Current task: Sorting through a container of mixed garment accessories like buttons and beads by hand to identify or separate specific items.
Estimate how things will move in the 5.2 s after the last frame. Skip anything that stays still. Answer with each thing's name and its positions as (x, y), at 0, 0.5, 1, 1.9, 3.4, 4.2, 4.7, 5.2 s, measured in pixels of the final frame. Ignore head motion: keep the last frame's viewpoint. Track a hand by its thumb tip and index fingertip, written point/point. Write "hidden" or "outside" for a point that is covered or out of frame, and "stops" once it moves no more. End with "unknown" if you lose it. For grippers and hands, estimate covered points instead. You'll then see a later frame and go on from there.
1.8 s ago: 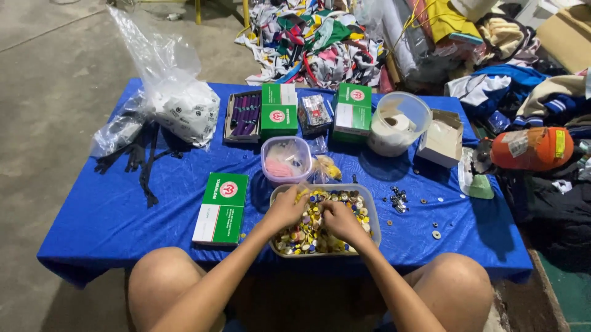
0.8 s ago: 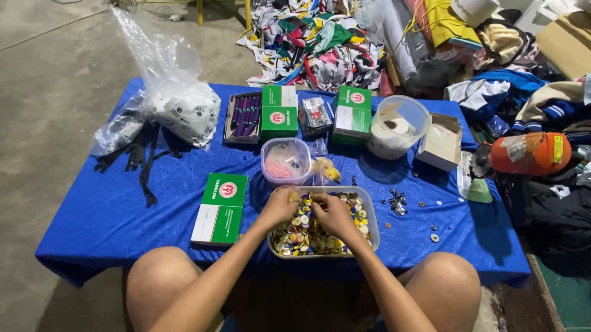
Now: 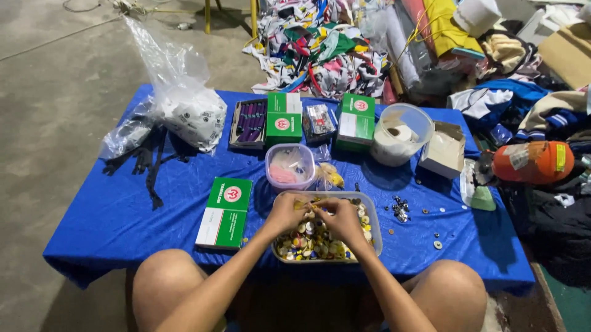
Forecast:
small clear plastic bag of yellow buttons: (303, 205) (302, 201) (306, 197) (304, 209) (308, 197) (318, 212) (325, 205) (326, 208)
left hand: (313, 207)/(311, 204) (317, 203)/(314, 197) (322, 199)/(322, 192) (313, 194)/(312, 201) (327, 193)/(328, 198) (329, 216)/(323, 211) (330, 216)/(330, 215) (337, 220)/(337, 208)
right hand: (314, 209)/(312, 203) (316, 206)/(316, 202) (323, 196)/(321, 192) (319, 208)/(315, 196) (340, 194)/(325, 201) (360, 184)/(347, 180) (335, 184)/(317, 177) (339, 185)/(320, 168)

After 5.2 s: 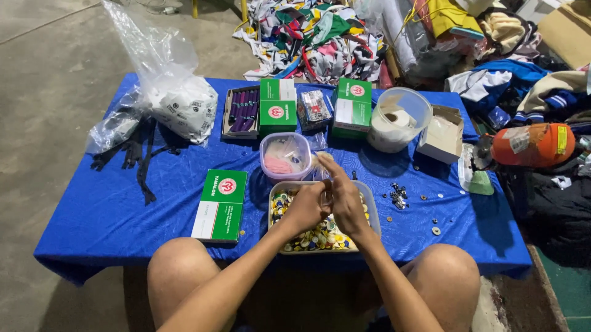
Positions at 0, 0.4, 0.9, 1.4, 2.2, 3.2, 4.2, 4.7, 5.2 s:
small clear plastic bag of yellow buttons: (324, 197) (312, 188) (303, 199) (306, 199) (308, 184) (313, 204) stops
left hand: (335, 210)/(335, 198) (329, 190)/(320, 188) (308, 196)/(308, 197) (312, 194)/(312, 194) (321, 180)/(330, 175) (324, 213)/(326, 204) (326, 201)/(325, 200) (331, 199)/(330, 197) (325, 210)/(325, 201)
right hand: (337, 175)/(318, 157) (332, 184)/(330, 181) (313, 197)/(313, 200) (301, 224)/(309, 202) (324, 181)/(323, 193) (339, 184)/(322, 183) (340, 187)/(326, 185) (333, 178)/(330, 192) (339, 186)/(316, 180)

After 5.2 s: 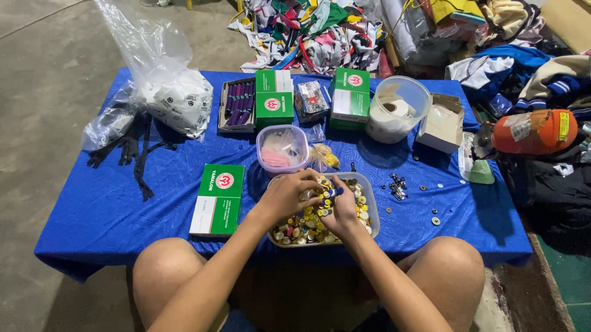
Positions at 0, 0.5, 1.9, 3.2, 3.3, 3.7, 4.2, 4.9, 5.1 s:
small clear plastic bag of yellow buttons: (306, 195) (306, 193) (305, 192) (307, 196) (308, 195) (307, 195) (317, 205) (311, 197) hidden
left hand: (321, 201)/(321, 192) (324, 192)/(323, 191) (319, 197)/(320, 192) (307, 200)/(315, 196) (307, 199)/(316, 195) (307, 199)/(316, 196) (327, 206)/(331, 203) (323, 201)/(324, 196) (319, 203)/(322, 203)

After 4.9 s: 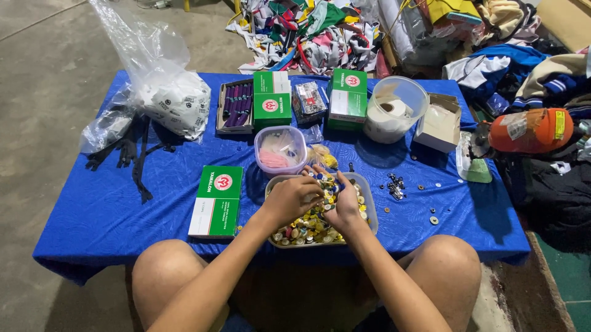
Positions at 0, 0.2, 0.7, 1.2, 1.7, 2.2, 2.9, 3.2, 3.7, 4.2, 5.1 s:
small clear plastic bag of yellow buttons: (309, 197) hidden hidden hidden hidden hidden (311, 194) (296, 178) (305, 188) (303, 181) (303, 188)
left hand: (321, 202)/(322, 197) (317, 204)/(320, 203) (314, 205)/(323, 197) (313, 205)/(324, 201) (319, 198)/(322, 194) (317, 203)/(327, 206) (324, 196)/(324, 193) (315, 180)/(316, 173) (313, 187)/(318, 182) (324, 186)/(318, 161) (317, 198)/(309, 176)
right hand: (338, 169)/(314, 163) (337, 169)/(312, 163) (337, 170)/(311, 164) (338, 167)/(312, 161) (336, 170)/(312, 166) (335, 172)/(310, 168) (336, 172)/(312, 168) (314, 175)/(305, 188) (319, 178)/(309, 182) (331, 179)/(315, 172) (316, 177)/(301, 159)

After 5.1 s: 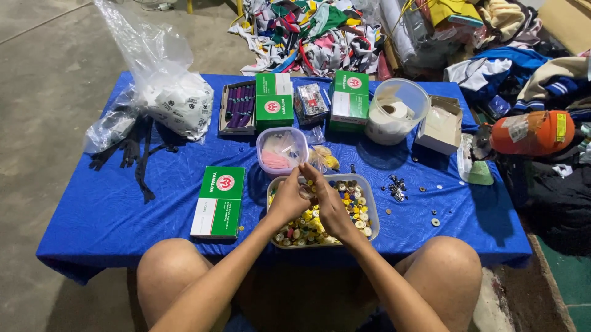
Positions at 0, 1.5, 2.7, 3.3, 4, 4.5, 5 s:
small clear plastic bag of yellow buttons: (306, 189) (300, 188) (303, 196) (298, 183) (301, 206) (299, 203) (296, 204)
left hand: (319, 198)/(311, 177) (314, 183)/(306, 188) (310, 201)/(300, 196) (312, 189)/(311, 182) (310, 204)/(306, 195) (304, 200)/(301, 196) (305, 198)/(301, 196)
right hand: (318, 178)/(304, 160) (321, 201)/(325, 194) (310, 207)/(315, 193) (313, 199)/(316, 183) (333, 212)/(325, 209) (324, 234)/(322, 231) (325, 222)/(324, 222)

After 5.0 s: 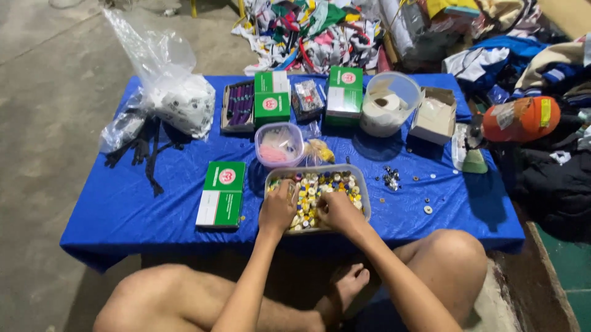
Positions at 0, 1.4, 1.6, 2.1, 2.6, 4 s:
small clear plastic bag of yellow buttons: (291, 193) (289, 194) (288, 196) (293, 198) (298, 203) (297, 207)
left hand: (299, 188)/(295, 186) (297, 190)/(293, 188) (299, 190)/(294, 189) (301, 201)/(295, 177) (305, 212)/(305, 190) (301, 209)/(305, 199)
right hand: (318, 210)/(318, 210) (317, 214)/(315, 209) (317, 216)/(313, 210) (309, 219)/(306, 214) (313, 207)/(312, 197) (306, 213)/(304, 207)

